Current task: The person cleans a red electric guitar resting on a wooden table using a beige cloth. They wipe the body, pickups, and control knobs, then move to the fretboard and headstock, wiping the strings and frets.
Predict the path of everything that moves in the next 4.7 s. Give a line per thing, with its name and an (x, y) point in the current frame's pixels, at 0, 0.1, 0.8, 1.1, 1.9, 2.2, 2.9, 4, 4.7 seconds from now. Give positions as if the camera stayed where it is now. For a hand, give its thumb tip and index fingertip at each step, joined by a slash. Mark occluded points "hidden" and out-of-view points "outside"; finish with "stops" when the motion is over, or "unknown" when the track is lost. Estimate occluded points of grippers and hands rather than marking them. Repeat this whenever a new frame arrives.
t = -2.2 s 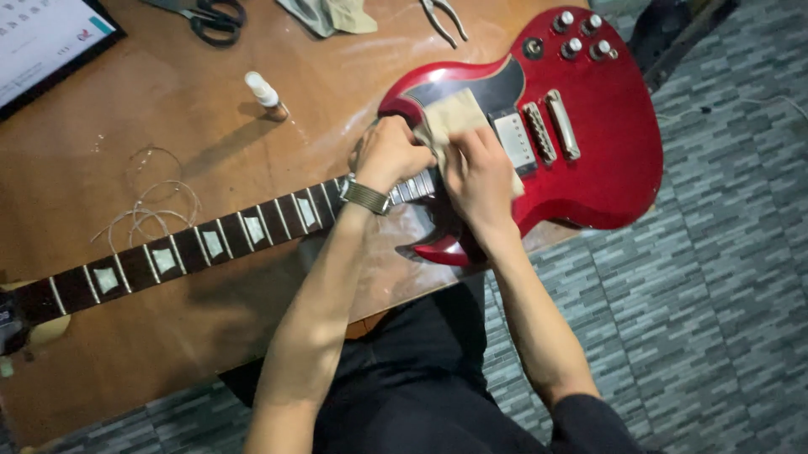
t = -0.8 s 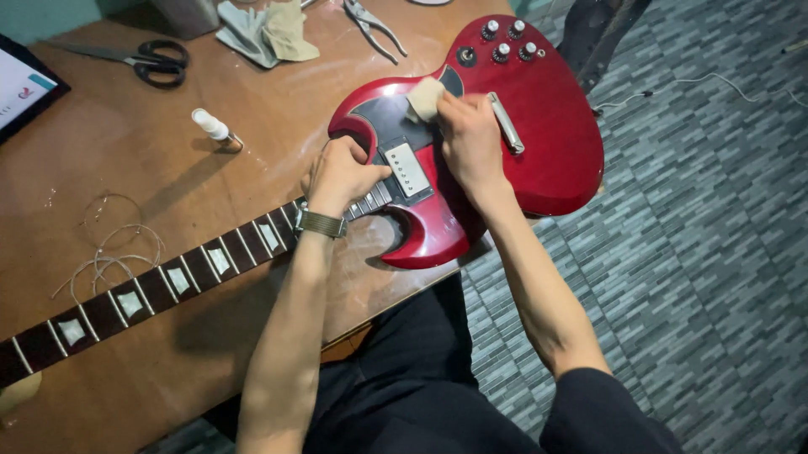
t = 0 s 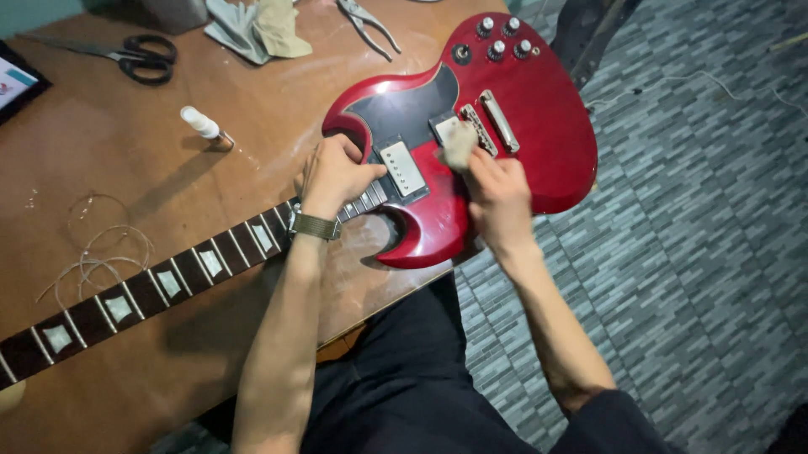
beige cleaning cloth: (458, 145) (479, 153) (518, 150) (498, 106) (468, 52) (411, 80) (330, 93) (437, 59) (448, 36)
right hand: (477, 200)/(466, 156) (498, 183)/(490, 152) (533, 174)/(525, 171) (506, 128)/(502, 120) (485, 79)/(474, 67) (446, 101)/(412, 78) (358, 107)/(342, 103) (458, 85)/(448, 81) (466, 63)/(473, 56)

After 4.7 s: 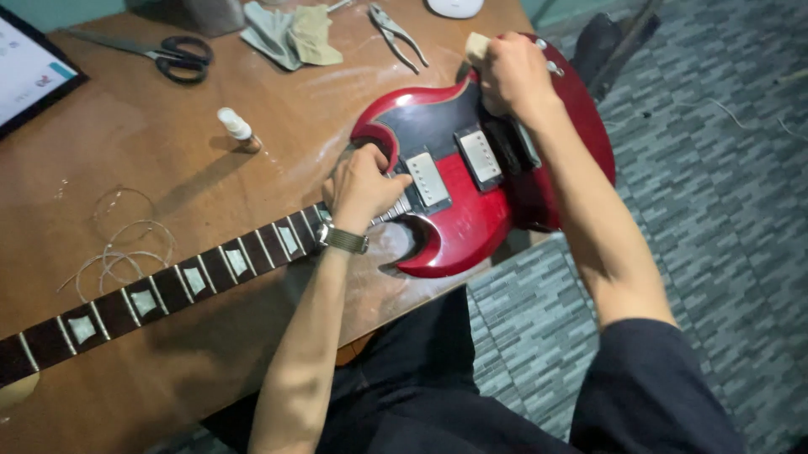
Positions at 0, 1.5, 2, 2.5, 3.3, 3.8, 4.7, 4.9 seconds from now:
beige cleaning cloth: (477, 50) (516, 94) (550, 140) (528, 96) (565, 119) (564, 136) (578, 94) (596, 127)
right hand: (492, 77)/(500, 71) (538, 126)/(515, 96) (551, 178)/(533, 158) (538, 133)/(518, 113) (631, 111)/(643, 84) (557, 166)/(548, 134) (556, 114)/(561, 80) (576, 142)/(583, 112)

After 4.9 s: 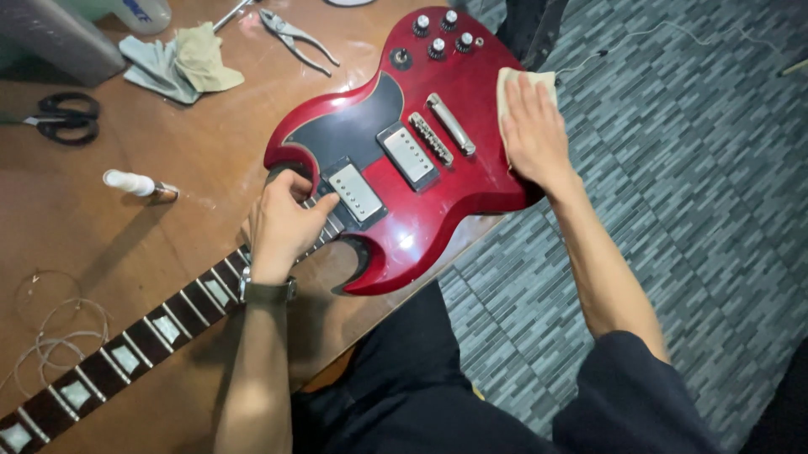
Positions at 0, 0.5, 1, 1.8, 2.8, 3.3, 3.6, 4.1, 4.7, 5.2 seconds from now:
beige cleaning cloth: (525, 96) (473, 43) (512, 75) (449, 37) (465, 50) (452, 31) (425, 27) (425, 25) (513, 55) (462, 82)
right hand: (507, 116)/(510, 81) (465, 29)/(453, 3) (505, 105)/(498, 76) (485, 43)/(455, 46) (505, 82)/(477, 67) (486, 56)/(461, 51) (449, 34)/(425, 43) (455, 46)/(424, 32) (523, 75)/(518, 63) (471, 89)/(450, 76)

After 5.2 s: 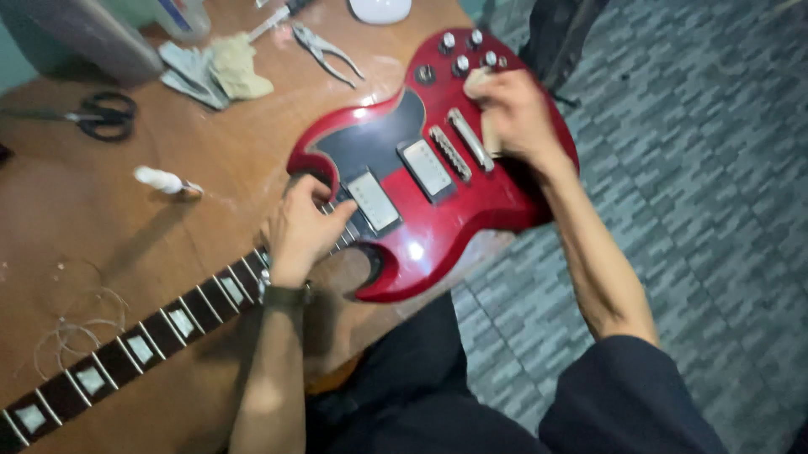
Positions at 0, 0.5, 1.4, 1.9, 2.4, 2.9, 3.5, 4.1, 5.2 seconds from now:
beige cleaning cloth: (482, 98) (475, 112) (424, 246) (526, 189) (529, 85) (550, 85) (571, 164) (507, 55) (510, 16)
right hand: (491, 106)/(471, 93) (495, 144)/(467, 124) (438, 316)/(407, 259) (516, 201)/(495, 175) (534, 112)/(518, 80) (549, 109)/(546, 81) (570, 185)/(570, 159) (515, 56)/(497, 48) (515, 12)/(523, 3)

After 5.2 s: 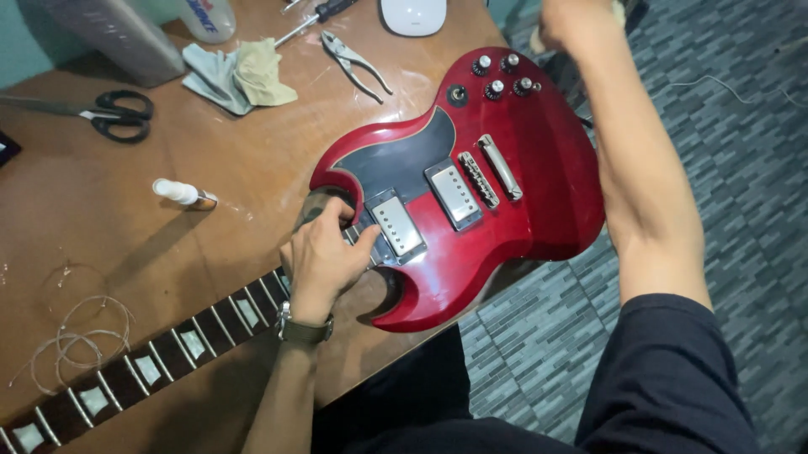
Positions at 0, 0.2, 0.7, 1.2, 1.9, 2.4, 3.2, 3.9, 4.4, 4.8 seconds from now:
beige cleaning cloth: (543, 38) (512, 48) (465, 46) (356, 135) (486, 83) (480, 124) (511, 101) (546, 132) (501, 178) (470, 161)
right hand: (550, 34)/(558, 26) (506, 40)/(503, 35) (491, 56)/(479, 54) (371, 143)/(345, 130) (510, 101)/(492, 75) (520, 133)/(489, 121) (529, 113)/(515, 107) (478, 158)/(488, 161) (518, 200)/(506, 203) (483, 146)/(473, 139)

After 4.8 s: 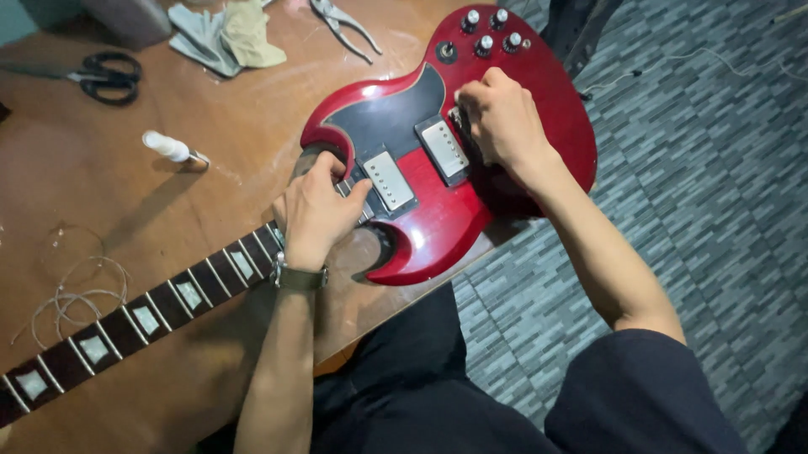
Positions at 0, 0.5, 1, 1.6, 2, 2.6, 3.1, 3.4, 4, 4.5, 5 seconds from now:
beige cleaning cloth: (460, 119) (499, 151) (547, 133) (556, 108) (543, 56) (536, 60) (480, 11) (548, 38) (462, 27) (636, 36) (538, 23)
right hand: (472, 103)/(463, 96) (487, 116)/(488, 114) (538, 98)/(536, 97) (568, 94)/(564, 62) (542, 95)/(522, 68) (536, 82)/(522, 74) (504, 32)/(485, 16) (563, 40)/(552, 26) (496, 34)/(468, 30) (565, 47)/(578, 34) (554, 35)/(537, 25)

